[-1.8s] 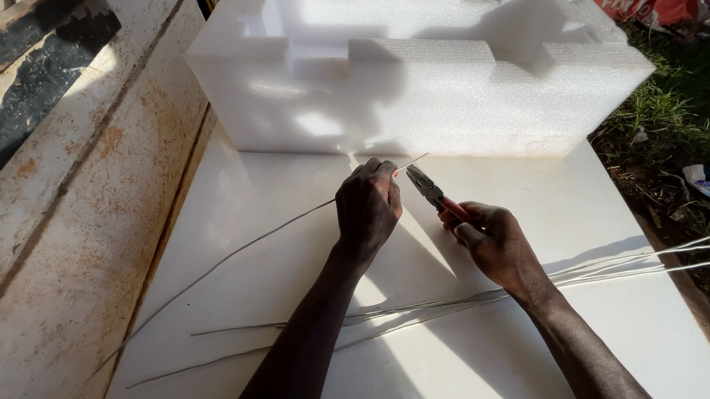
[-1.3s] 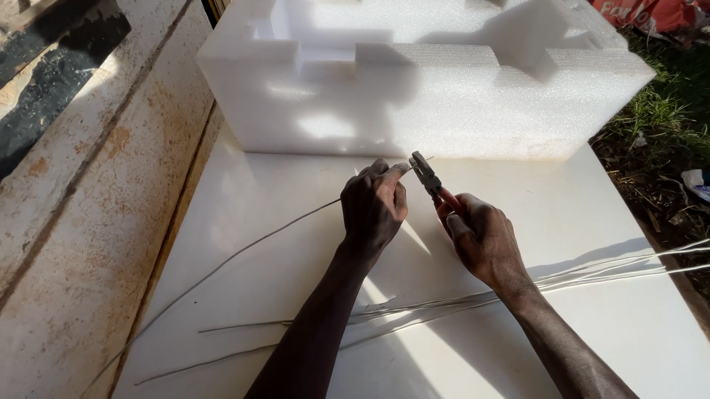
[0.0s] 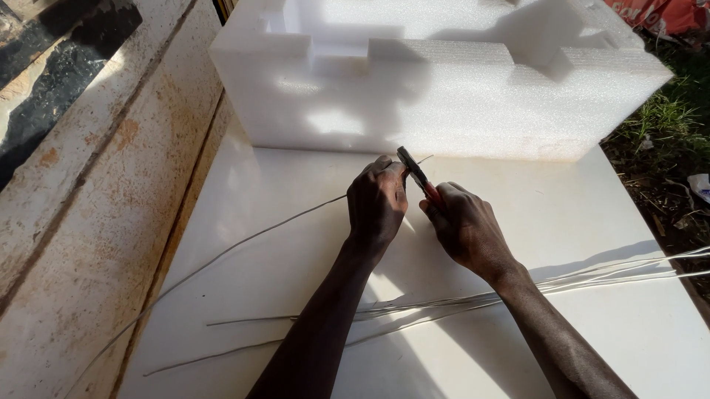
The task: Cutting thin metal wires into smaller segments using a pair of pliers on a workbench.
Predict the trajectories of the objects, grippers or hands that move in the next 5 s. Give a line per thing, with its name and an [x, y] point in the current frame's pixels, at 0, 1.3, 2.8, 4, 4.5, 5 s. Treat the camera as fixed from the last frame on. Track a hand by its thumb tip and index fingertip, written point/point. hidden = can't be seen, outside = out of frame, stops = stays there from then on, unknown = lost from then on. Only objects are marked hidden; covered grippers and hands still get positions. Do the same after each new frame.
red-handled pliers: [425, 183] [423, 181] [447, 191] [440, 203] [457, 185] [441, 191]
long thin metal wire: [255, 236] [253, 236] [256, 233] [251, 235] [254, 241] [264, 258]
left hand: [404, 173]/[405, 175] [401, 170]/[403, 172] [401, 173]/[402, 171] [390, 168]/[390, 168] [386, 174]/[389, 172] [399, 179]/[400, 176]
right hand: [427, 202]/[436, 214] [422, 197]/[430, 210] [448, 203]/[466, 232] [437, 214]/[455, 234] [453, 203]/[469, 221] [440, 205]/[456, 234]

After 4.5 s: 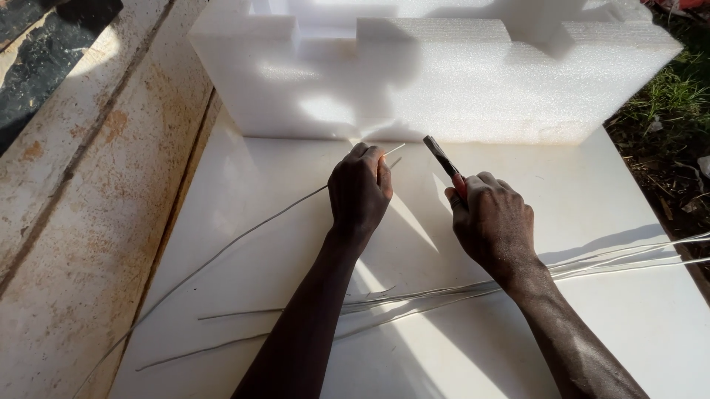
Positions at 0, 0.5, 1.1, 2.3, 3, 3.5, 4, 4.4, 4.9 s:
red-handled pliers: [453, 172] [436, 179] [424, 179] [423, 174] [422, 177] [441, 179] [431, 199] [431, 189] [426, 183]
long thin metal wire: [245, 233] [255, 250] [263, 255] [260, 256] [256, 255] [259, 254] [256, 251] [256, 253] [250, 254]
left hand: [379, 162]/[383, 160] [392, 167]/[393, 164] [401, 168]/[404, 168] [399, 167]/[401, 166] [397, 167]/[399, 167] [394, 166]/[396, 167] [390, 161]/[394, 164] [389, 165]/[392, 166] [376, 162]/[378, 163]
right hand: [448, 190]/[465, 209] [434, 193]/[451, 223] [422, 194]/[441, 222] [422, 190]/[430, 199] [423, 194]/[434, 191] [440, 196]/[459, 222] [434, 190]/[444, 220] [432, 207]/[444, 227] [427, 195]/[443, 212]

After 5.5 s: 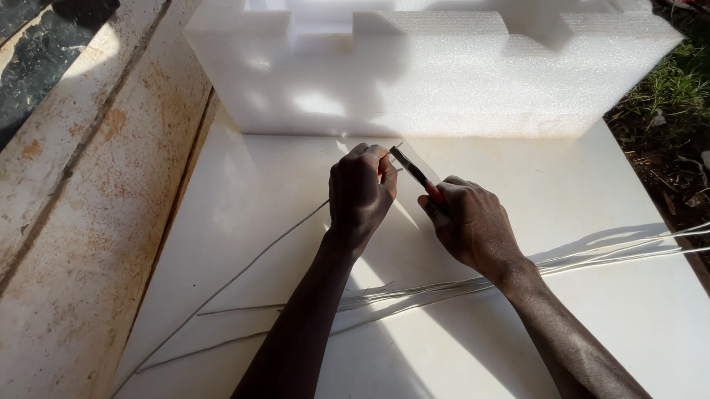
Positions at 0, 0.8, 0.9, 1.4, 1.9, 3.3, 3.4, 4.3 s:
left hand: [381, 163]/[384, 166] [393, 166]/[396, 166] [391, 167]/[395, 166] [402, 172]/[404, 170] [399, 171]/[404, 170] [398, 162]/[402, 163] [398, 161]/[403, 162] [390, 164]/[393, 168]
right hand: [425, 199]/[438, 219] [423, 192]/[438, 213] [422, 193]/[438, 213] [424, 192]/[441, 216] [423, 192]/[441, 215] [423, 182]/[435, 196] [425, 182]/[435, 196] [437, 190]/[450, 214]

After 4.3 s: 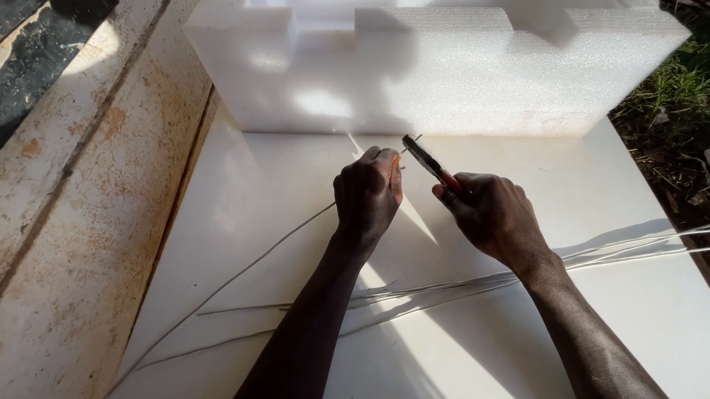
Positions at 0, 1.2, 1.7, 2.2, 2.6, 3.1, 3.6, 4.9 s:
red-handled pliers: [438, 172] [429, 190] [413, 192] [433, 189] [433, 172] [423, 176] stops
long thin metal wire: [261, 257] [252, 259] [241, 262] [239, 260] [255, 262] [259, 261] [265, 264] [257, 260]
left hand: [393, 162]/[396, 167] [378, 158]/[379, 166] [360, 156]/[360, 164] [355, 160]/[357, 152] [375, 162]/[379, 168] [388, 164]/[392, 170] [398, 167]/[402, 172] [396, 166]/[395, 173]
right hand: [441, 189]/[453, 214] [433, 187]/[440, 216] [408, 191]/[405, 215] [436, 184]/[423, 212] [429, 187]/[429, 207] [425, 193]/[432, 214] [423, 194]/[437, 203] [431, 192]/[442, 207]

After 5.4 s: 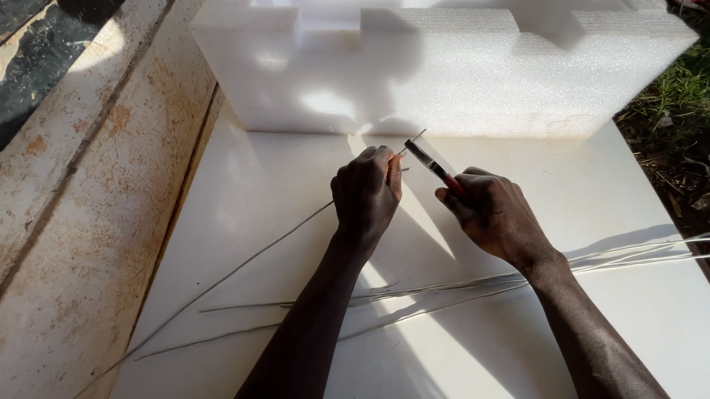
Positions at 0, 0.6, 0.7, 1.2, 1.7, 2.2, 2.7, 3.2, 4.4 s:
red-handled pliers: [440, 173] [435, 180] [434, 190] [421, 203] [420, 200] [434, 194] [432, 191] stops
long thin metal wire: [255, 255] [255, 257] [250, 254] [241, 257] [239, 261] stops
left hand: [394, 158]/[391, 170] [391, 159]/[390, 170] [387, 157]/[389, 166] [373, 157]/[374, 159] [370, 158]/[372, 156] [367, 164]/[371, 173] [373, 163]/[378, 170] [379, 166]/[385, 171] [383, 166]/[387, 169]
right hand: [443, 191]/[460, 213] [434, 192]/[448, 212] [435, 187]/[440, 213] [420, 199]/[412, 227] [433, 191]/[417, 218] [442, 187]/[427, 212] [435, 186]/[420, 210] [435, 189]/[424, 212] [423, 197]/[422, 219]

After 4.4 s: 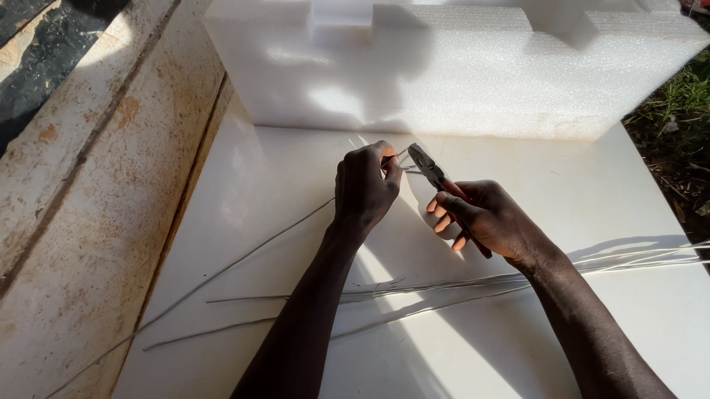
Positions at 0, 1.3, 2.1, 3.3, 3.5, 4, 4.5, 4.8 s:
red-handled pliers: [440, 185] [441, 176] [439, 174] [437, 166] [436, 166] [446, 169] [451, 182] [446, 171]
left hand: [392, 162]/[395, 166] [396, 160]/[401, 160] [413, 165]/[416, 169] [412, 158]/[416, 155] [410, 160]/[416, 157] [409, 155]/[411, 158] [409, 153]/[410, 156] [403, 161]/[405, 163]
right hand: [433, 193]/[430, 215] [439, 191]/[445, 215] [439, 189]/[449, 215] [437, 182]/[445, 189] [435, 182]/[444, 184] [443, 187]/[460, 211] [448, 185]/[456, 216] [447, 194]/[466, 212]

